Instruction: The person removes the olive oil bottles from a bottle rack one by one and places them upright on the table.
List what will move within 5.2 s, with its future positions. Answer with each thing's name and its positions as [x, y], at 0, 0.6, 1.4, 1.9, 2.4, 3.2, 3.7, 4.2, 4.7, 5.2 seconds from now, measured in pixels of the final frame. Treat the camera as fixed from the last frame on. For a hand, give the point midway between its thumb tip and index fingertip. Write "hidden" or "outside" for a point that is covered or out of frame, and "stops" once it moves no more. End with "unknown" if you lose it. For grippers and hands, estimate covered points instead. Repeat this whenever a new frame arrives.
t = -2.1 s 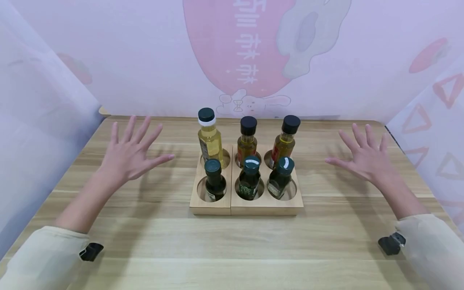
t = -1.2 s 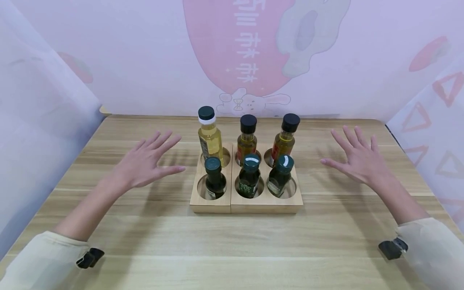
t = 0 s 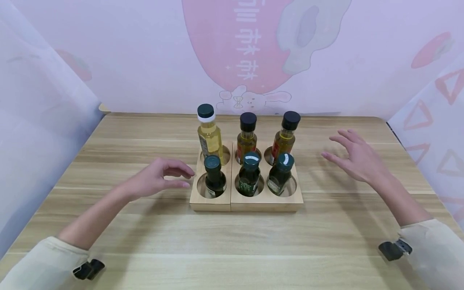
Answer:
right hand: [317, 146] [312, 146] [304, 145] [298, 153] [290, 159] [280, 163] stops

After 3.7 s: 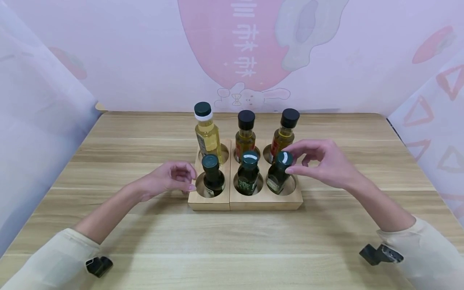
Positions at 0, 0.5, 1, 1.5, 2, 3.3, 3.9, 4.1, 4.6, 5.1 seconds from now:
small dark green olive oil bottle: [279, 173] [279, 173] [279, 173] [280, 173] [283, 170] [313, 154] [319, 150] [321, 149] [321, 146] [321, 144]
right hand: [277, 162] [275, 163] [275, 163] [277, 162] [282, 158] [317, 137] [323, 132] stops

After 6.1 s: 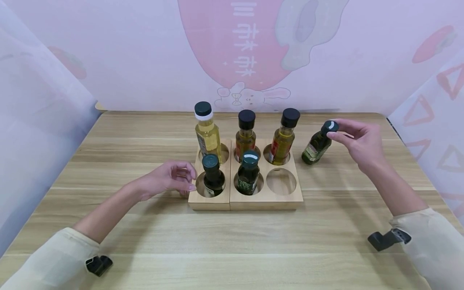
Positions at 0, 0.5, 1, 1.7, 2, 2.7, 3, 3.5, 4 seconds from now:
right hand: [318, 128] [318, 128] [319, 128] [322, 128] [322, 128] [320, 128] [321, 129] [325, 122] [318, 111]

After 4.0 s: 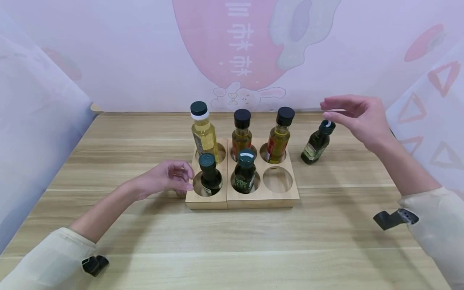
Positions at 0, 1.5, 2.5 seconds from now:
right hand: [313, 110] [276, 115] [281, 109]

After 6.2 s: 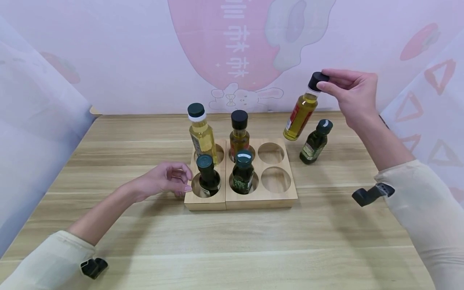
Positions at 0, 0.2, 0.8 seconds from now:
right hand: [309, 78] [307, 81] [301, 90]

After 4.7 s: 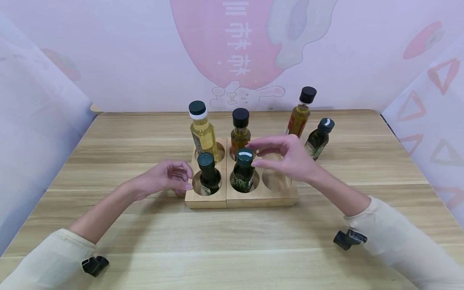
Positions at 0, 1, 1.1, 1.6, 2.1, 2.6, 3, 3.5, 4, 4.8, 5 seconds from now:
small dark green olive oil bottle: [244, 171] [244, 170] [244, 170] [246, 168] [252, 161] [263, 150] [269, 141] [272, 130] [269, 124] [266, 116] [267, 115]
right hand: [243, 155] [237, 156] [238, 156] [242, 154] [252, 143] [262, 130] [270, 121] [273, 111] [271, 105] [267, 99] [266, 98]

